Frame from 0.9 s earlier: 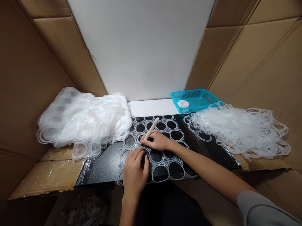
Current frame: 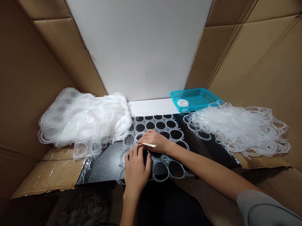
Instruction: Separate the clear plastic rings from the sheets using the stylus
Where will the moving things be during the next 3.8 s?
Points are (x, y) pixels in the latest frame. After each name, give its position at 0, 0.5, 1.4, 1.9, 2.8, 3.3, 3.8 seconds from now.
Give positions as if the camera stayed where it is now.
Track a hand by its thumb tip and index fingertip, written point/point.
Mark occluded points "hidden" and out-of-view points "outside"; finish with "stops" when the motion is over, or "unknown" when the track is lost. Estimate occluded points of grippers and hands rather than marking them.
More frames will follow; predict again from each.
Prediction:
white stylus: (148, 144) (150, 129) (147, 139) (150, 129) (150, 129) (150, 139) (148, 123)
left hand: (147, 154)/(146, 148) (144, 155)/(144, 150) (146, 154)/(146, 148) (143, 154)/(144, 149) (144, 154)/(145, 150) (144, 153)/(145, 147) (144, 155)/(145, 154)
right hand: (140, 144)/(139, 146) (140, 141)/(138, 144) (140, 141)/(137, 142) (139, 142)/(138, 145) (139, 142)/(139, 145) (140, 144)/(139, 147) (140, 125)/(140, 129)

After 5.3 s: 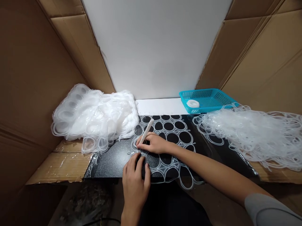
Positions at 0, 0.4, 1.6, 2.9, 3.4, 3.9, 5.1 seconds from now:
white stylus: (147, 131) (147, 134) (147, 116) (146, 127) (148, 131) (148, 138) (145, 136)
left hand: (145, 165)/(146, 156) (145, 164)/(145, 156) (147, 174)/(149, 166) (143, 153)/(144, 147) (143, 155)/(144, 147) (143, 155)/(142, 148) (143, 155)/(141, 148)
right hand: (138, 147)/(137, 149) (138, 147)/(137, 150) (140, 117)/(139, 121) (137, 139)/(136, 141) (138, 140)/(135, 143) (137, 143)/(135, 145) (135, 144)/(133, 146)

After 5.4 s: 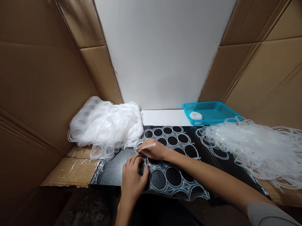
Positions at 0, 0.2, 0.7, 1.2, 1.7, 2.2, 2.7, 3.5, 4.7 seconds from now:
white stylus: (147, 146) (149, 136) (150, 138) (150, 139) (150, 148) (151, 120) (157, 137) (157, 138) (160, 140)
left hand: (145, 165)/(145, 161) (144, 164)/(145, 162) (143, 163)/(145, 160) (145, 163)/(146, 159) (144, 164)/(146, 163) (140, 163)/(141, 164) (151, 168)/(152, 162) (151, 166)/(152, 157) (152, 165)/(153, 157)
right hand: (139, 151)/(137, 153) (140, 149)/(138, 151) (140, 149)/(139, 152) (141, 151)/(140, 154) (141, 148)/(139, 150) (145, 127)/(145, 130) (148, 151)/(148, 153) (150, 152)/(150, 153) (151, 153)/(150, 155)

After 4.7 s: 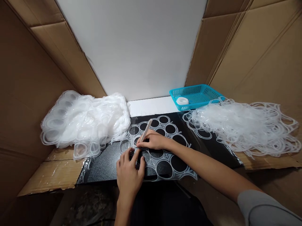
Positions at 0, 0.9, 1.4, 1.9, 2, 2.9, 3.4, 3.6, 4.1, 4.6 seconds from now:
white stylus: (146, 131) (144, 133) (139, 120) (145, 126) (143, 123) (158, 114) (168, 119) (166, 135) (168, 126) (201, 88)
small clear plastic ring: hidden hidden hidden hidden hidden (150, 132) (149, 136) (147, 136) (150, 130) (186, 88)
left hand: (140, 157)/(140, 149) (138, 157)/(140, 151) (138, 156)/(139, 150) (137, 148)/(137, 144) (144, 149)/(144, 144) (151, 136)/(151, 140) (149, 135)/(148, 140) (150, 135)/(149, 139) (150, 134)/(150, 137) (155, 138)/(155, 138)
right hand: (137, 146)/(137, 147) (134, 144)/(134, 146) (136, 119)/(136, 122) (144, 137)/(146, 136) (144, 136)/(146, 135) (151, 125)/(152, 127) (153, 125)/(149, 126) (150, 139)/(146, 136) (151, 126)/(151, 128) (187, 85)/(186, 87)

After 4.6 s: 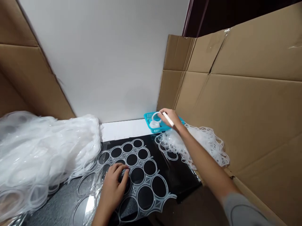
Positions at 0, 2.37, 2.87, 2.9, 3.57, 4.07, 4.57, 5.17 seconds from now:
white stylus: (168, 119) hidden hidden hidden (147, 157) (145, 162) (148, 166) (155, 165)
clear plastic sheet of rings: (126, 179) (126, 179) (126, 179) (126, 179) (130, 183) (133, 186) (137, 200) (137, 206)

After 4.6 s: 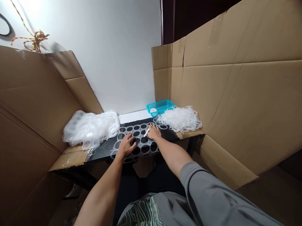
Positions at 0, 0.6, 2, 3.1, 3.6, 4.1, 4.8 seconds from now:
white stylus: (146, 132) (150, 131) (145, 126) (139, 125) (138, 129) (141, 124) (141, 125)
clear plastic sheet of rings: (137, 141) (137, 143) (134, 140) (133, 135) stops
left hand: (135, 142)/(135, 137) (135, 144)/(127, 137) (133, 137)/(128, 132) (138, 140)/(138, 135) stops
right hand: (146, 130)/(148, 126) (150, 130)/(149, 127) (145, 122)/(143, 120) (134, 130)/(133, 132) stops

